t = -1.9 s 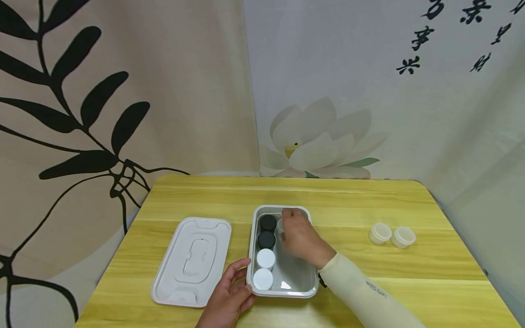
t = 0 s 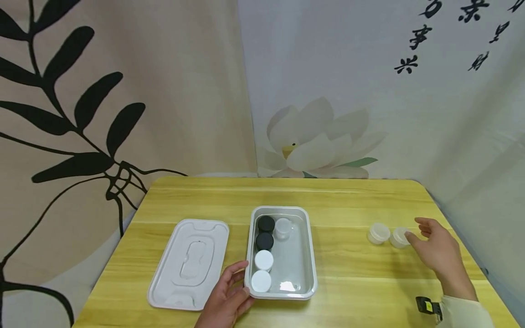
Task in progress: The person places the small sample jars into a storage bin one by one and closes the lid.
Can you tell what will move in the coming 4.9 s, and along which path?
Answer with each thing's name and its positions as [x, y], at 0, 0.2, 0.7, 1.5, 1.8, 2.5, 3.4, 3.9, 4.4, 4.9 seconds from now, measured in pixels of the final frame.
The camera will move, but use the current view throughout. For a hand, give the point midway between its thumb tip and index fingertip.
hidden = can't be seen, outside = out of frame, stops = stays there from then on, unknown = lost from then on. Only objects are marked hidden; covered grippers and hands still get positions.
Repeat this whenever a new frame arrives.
small clear plastic jar: [400, 238] [400, 238] [402, 238] [405, 238] [413, 227] [372, 204] [306, 220] [285, 236] [282, 238] [283, 242]
right hand: [407, 222] [411, 226] [404, 232] [405, 231] [411, 222] [367, 200] [302, 217] [282, 235] [279, 237] [279, 240]

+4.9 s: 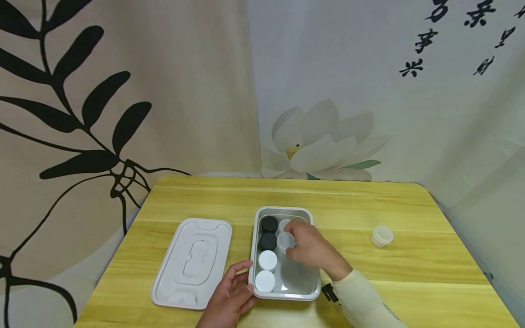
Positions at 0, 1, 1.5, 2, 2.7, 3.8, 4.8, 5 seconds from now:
small clear plastic jar: [381, 237] [381, 237] [381, 237] [381, 237] hidden [382, 237] [377, 228] [373, 224]
right hand: [282, 241] [285, 246] [284, 237] [301, 220] [342, 211] [386, 232] [374, 223] [370, 219]

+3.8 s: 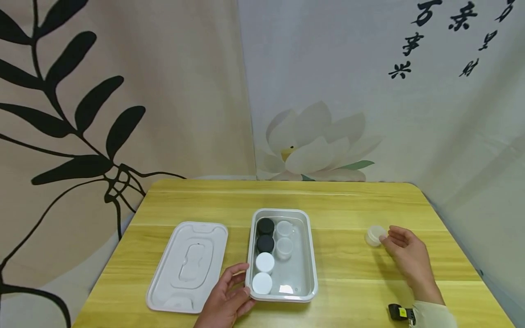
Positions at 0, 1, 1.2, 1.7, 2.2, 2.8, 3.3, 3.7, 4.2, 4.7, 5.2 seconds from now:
small clear plastic jar: [376, 236] [371, 228] [367, 224] [339, 224] [303, 241] [288, 258] [284, 262] stops
right hand: [380, 231] [367, 222] [364, 219] [335, 220] [298, 239] [284, 258] [280, 262] [281, 263] [282, 265] [283, 266] [276, 258]

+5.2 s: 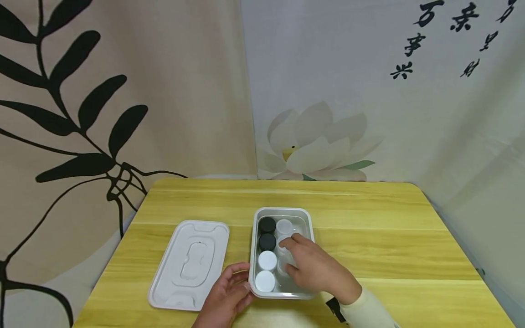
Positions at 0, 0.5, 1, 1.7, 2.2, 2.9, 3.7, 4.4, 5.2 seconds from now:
white rectangular bin lid: [192, 264] [192, 264] [192, 264] [192, 264] [191, 264] [189, 262] [174, 259] [215, 226] [277, 199]
left hand: [246, 275] [225, 274] [191, 270] [140, 277] [143, 281] [148, 286] [131, 282] [168, 251] [233, 225]
right hand: [278, 256] [249, 258] [220, 273] [208, 293] [208, 294] [211, 283] [200, 281] [248, 235] [311, 187]

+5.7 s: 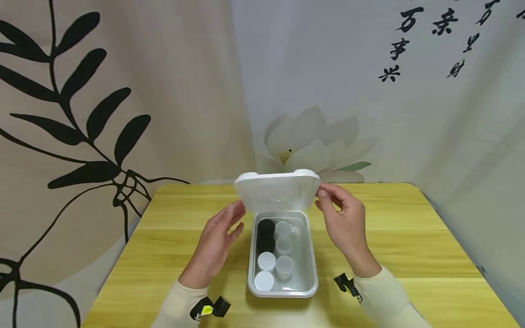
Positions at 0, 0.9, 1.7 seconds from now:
white rectangular bin lid: [277, 191] [278, 231] [281, 248]
left hand: [235, 205] [237, 234] [245, 245]
right hand: [312, 189] [313, 234] [311, 255]

